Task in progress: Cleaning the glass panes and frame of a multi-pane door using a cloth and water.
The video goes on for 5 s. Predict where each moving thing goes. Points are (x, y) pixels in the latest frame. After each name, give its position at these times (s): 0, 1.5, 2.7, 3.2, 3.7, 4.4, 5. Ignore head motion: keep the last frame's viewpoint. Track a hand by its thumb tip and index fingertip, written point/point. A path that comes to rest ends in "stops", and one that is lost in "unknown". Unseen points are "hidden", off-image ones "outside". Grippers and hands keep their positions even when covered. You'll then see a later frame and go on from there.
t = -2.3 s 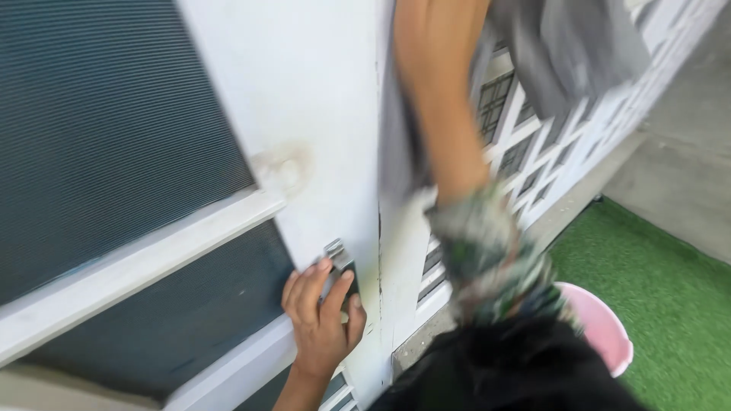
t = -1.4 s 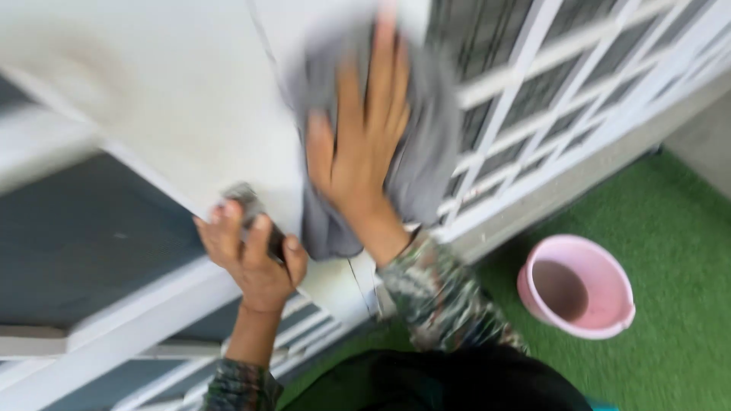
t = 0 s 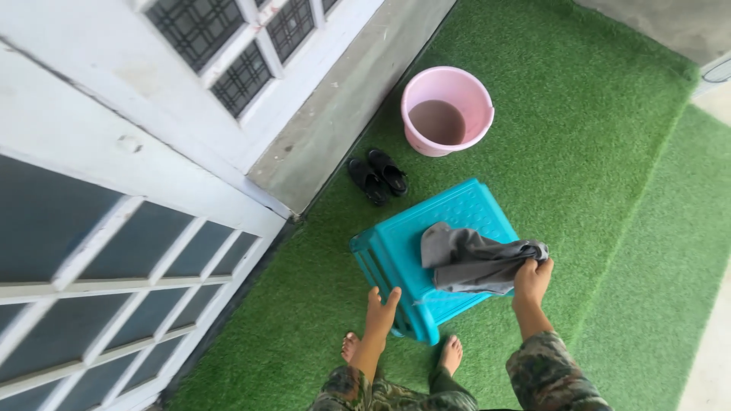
grey cloth: (480, 260) (414, 284) (386, 212) (416, 173) (493, 88) (549, 22) (529, 19)
teal plastic stool: (440, 260) (356, 332) (294, 290) stops
pair of black sandals: (377, 176) (377, 176) (391, 161) (447, 165) (532, 127) (588, 11) outside
left hand: (397, 289)/(375, 286) (355, 311)/(332, 321) (390, 212)/(381, 214) (421, 173)/(410, 175) (498, 87)/(482, 90) (553, 20)/(541, 25) (540, 13)/(520, 29)
right hand: (533, 257)/(534, 253) (440, 247)/(428, 242) (401, 191)/(395, 181) (447, 169)/(451, 169) (534, 135)/(533, 137) (578, 24)/(580, 20) (554, 14)/(534, 36)

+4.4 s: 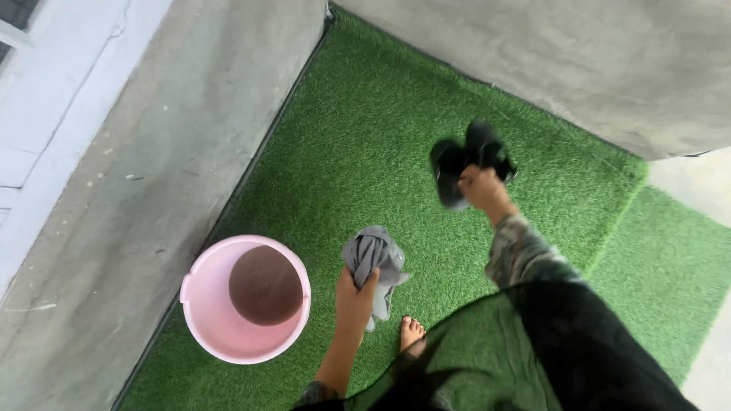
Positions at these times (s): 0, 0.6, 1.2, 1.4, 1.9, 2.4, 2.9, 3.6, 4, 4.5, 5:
grey cloth: (375, 263) (316, 297) outside outside outside outside outside outside hidden outside outside
pair of black sandals: (471, 163) (474, 124) stops
left hand: (376, 269)/(365, 258) (323, 312)/(308, 305) outside outside outside outside outside outside outside outside outside
right hand: (458, 186)/(461, 174) (352, 310)/(345, 302) outside outside outside unknown

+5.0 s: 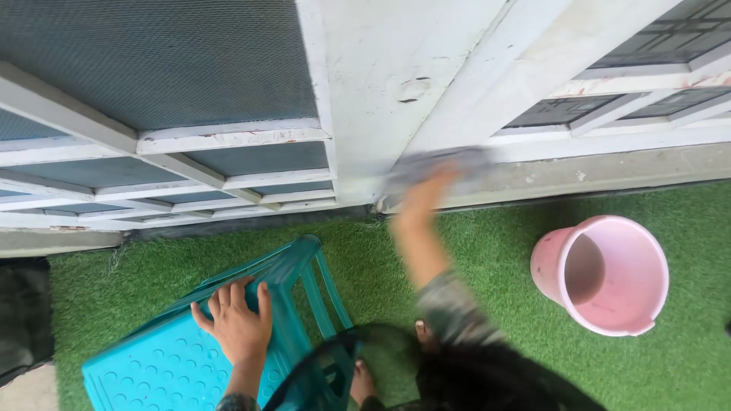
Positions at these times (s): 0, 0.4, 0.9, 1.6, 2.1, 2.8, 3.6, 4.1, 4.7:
grey cloth: (434, 171) (392, 171) (394, 173) (558, 245) (676, 325) (615, 278) (568, 287) (633, 311) (718, 318)
teal plastic stool: (211, 348) (204, 362) (200, 368) (257, 284) stops
left hand: (263, 286)/(248, 281) (262, 289)/(245, 283) (265, 285)/(251, 281) (393, 284)/(377, 266) (624, 302)/(587, 292) (593, 279)/(581, 268) (569, 279)/(557, 274) (606, 297)/(595, 296) (704, 301)/(697, 314)
right hand: (462, 163)/(464, 160) (404, 168)/(411, 160) (424, 161)/(428, 152) (618, 216)/(588, 199) outside (622, 305)/(623, 297) (564, 298)/(573, 293) (678, 313)/(664, 312) outside

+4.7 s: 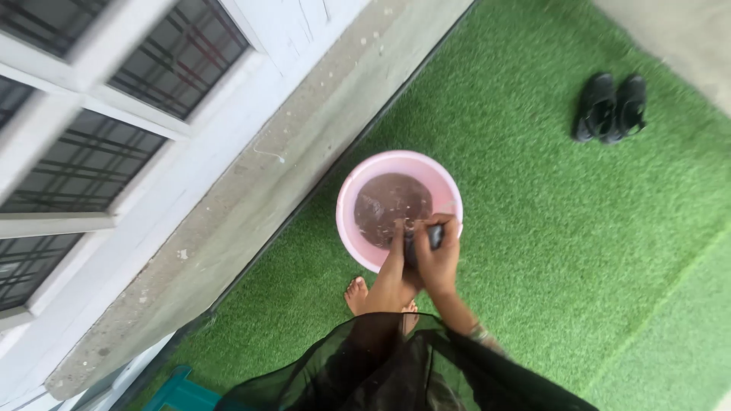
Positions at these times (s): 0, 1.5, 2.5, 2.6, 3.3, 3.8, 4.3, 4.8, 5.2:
grey cloth: (418, 242) (519, 129) outside outside outside hidden hidden hidden hidden
right hand: (421, 223)/(431, 224) (408, 206)/(424, 124) outside outside (482, 54)/(475, 68) unknown

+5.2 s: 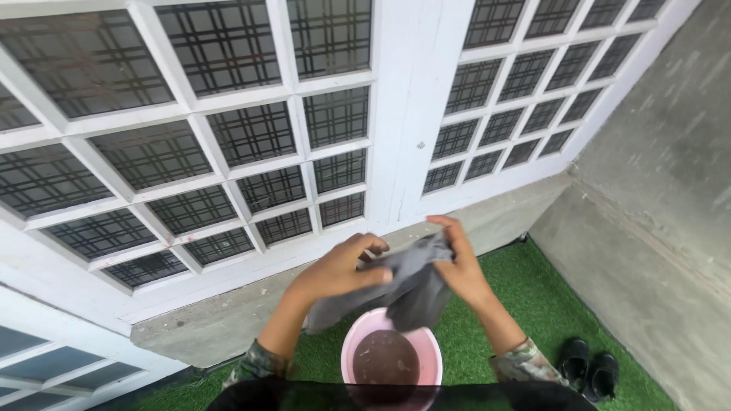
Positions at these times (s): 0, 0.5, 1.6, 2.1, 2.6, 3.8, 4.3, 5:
grey cloth: (402, 283) (447, 261) (369, 277) (404, 293) (397, 297) (389, 268) outside outside
left hand: (393, 276)/(386, 248) (432, 297)/(422, 259) (387, 289)/(383, 291) (397, 307)/(392, 300) (408, 305)/(404, 317) (400, 292)/(382, 265) (282, 117)/(267, 73) outside
right hand: (429, 267)/(420, 224) (470, 250)/(468, 223) (413, 283)/(415, 237) (403, 299)/(405, 287) (411, 319)/(412, 271) (420, 281)/(429, 255) outside outside

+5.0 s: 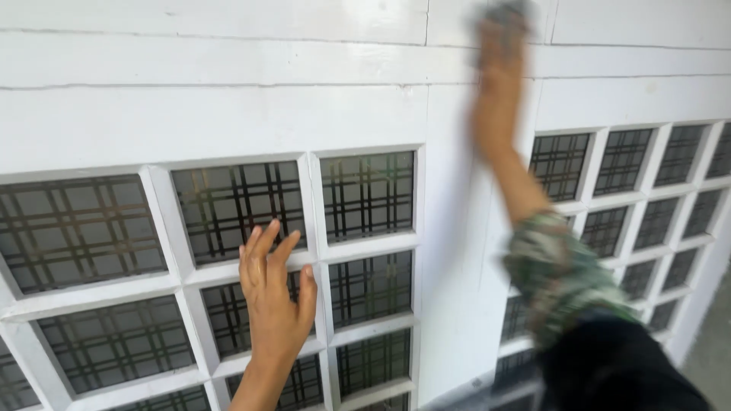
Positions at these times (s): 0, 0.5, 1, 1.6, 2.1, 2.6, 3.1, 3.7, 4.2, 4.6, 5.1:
grey cloth: (503, 25) (276, 5) (501, 100) (468, 293) (450, 392) (464, 309) outside (526, 207) outside (500, 284) (510, 353)
left hand: (307, 266)/(296, 237) (326, 260)/(275, 223) (316, 275)/(262, 243) (347, 312)/(323, 286) (349, 319)/(328, 288) (367, 320)/(338, 289) outside/(439, 397) (419, 306)/(419, 268) (429, 299)/(425, 264) (438, 346)/(439, 303) (447, 345)/(435, 291)
right hand: (487, 67)/(485, 22) (283, 56)/(264, 6) (480, 144)/(486, 103) (419, 123)/(423, 130) (441, 392)/(437, 364) (484, 253)/(487, 245) (463, 403)/(466, 370) (482, 194)/(484, 197) outside (482, 307)/(490, 288) (504, 366)/(513, 343)

